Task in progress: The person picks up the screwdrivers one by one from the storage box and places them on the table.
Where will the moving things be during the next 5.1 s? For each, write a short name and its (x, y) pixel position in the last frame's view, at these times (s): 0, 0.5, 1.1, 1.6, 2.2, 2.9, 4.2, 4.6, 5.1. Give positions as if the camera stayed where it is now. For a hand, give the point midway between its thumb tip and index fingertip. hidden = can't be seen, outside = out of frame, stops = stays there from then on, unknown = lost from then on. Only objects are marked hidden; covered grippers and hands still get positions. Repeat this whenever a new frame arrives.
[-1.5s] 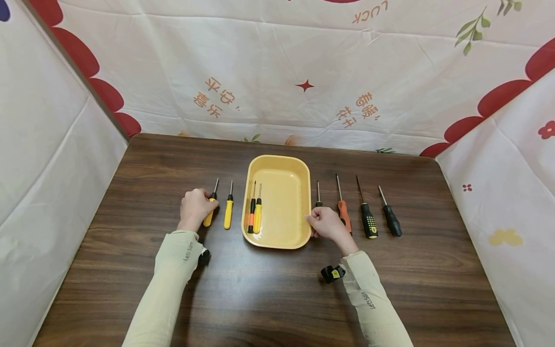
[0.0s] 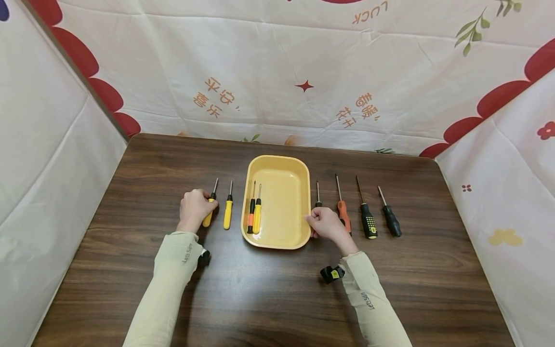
left hand: (221, 201) (221, 200) (222, 201) (221, 201) (220, 201) (221, 201) (228, 190) (237, 189) (250, 185)

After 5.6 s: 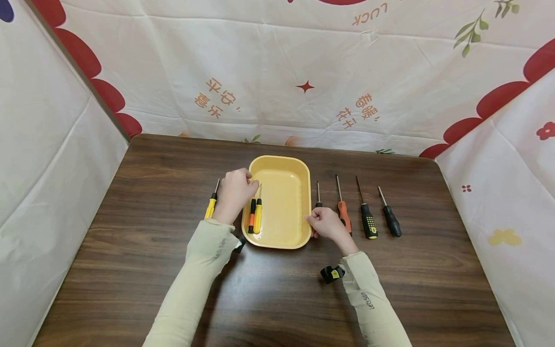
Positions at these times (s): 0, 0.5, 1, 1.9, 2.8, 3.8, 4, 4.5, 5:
left hand: (263, 179) (269, 185) (272, 187) (275, 195) stops

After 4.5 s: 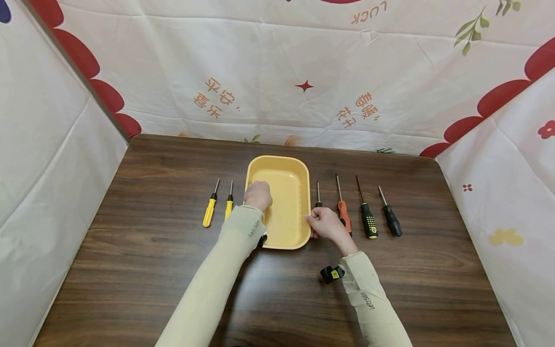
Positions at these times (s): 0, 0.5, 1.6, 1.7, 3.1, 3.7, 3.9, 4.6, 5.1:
yellow-handled flathead screwdriver with black collar: hidden (264, 208) (270, 202) (270, 201) (238, 189) (216, 188) (208, 188) (196, 191) (194, 194)
left hand: (275, 197) (276, 199) (281, 195) (281, 194) (246, 183) (228, 182) (222, 179) (209, 182) (207, 186)

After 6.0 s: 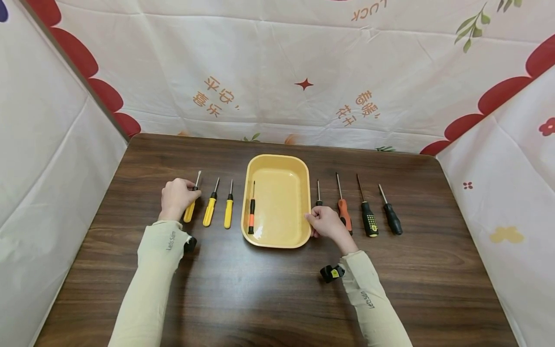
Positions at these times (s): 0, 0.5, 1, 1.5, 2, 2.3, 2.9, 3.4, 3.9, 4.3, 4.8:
left hand: (206, 190) (206, 191) (207, 193) (206, 193) (205, 193) (205, 193) (205, 194) (206, 195) (205, 193) (206, 187) (218, 177)

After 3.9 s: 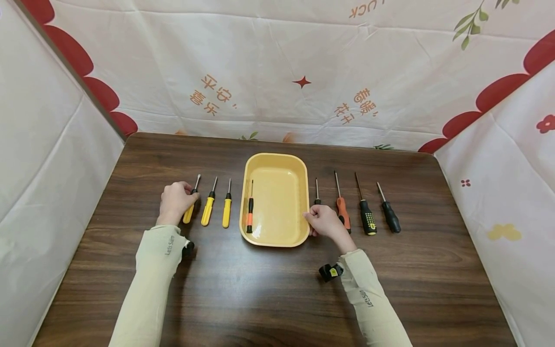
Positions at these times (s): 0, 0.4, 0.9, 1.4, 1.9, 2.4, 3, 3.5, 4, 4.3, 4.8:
left hand: (203, 192) (204, 186) (216, 176) (228, 173) (246, 173) (257, 179) (261, 184) (264, 188) (270, 191) (271, 191) (273, 195)

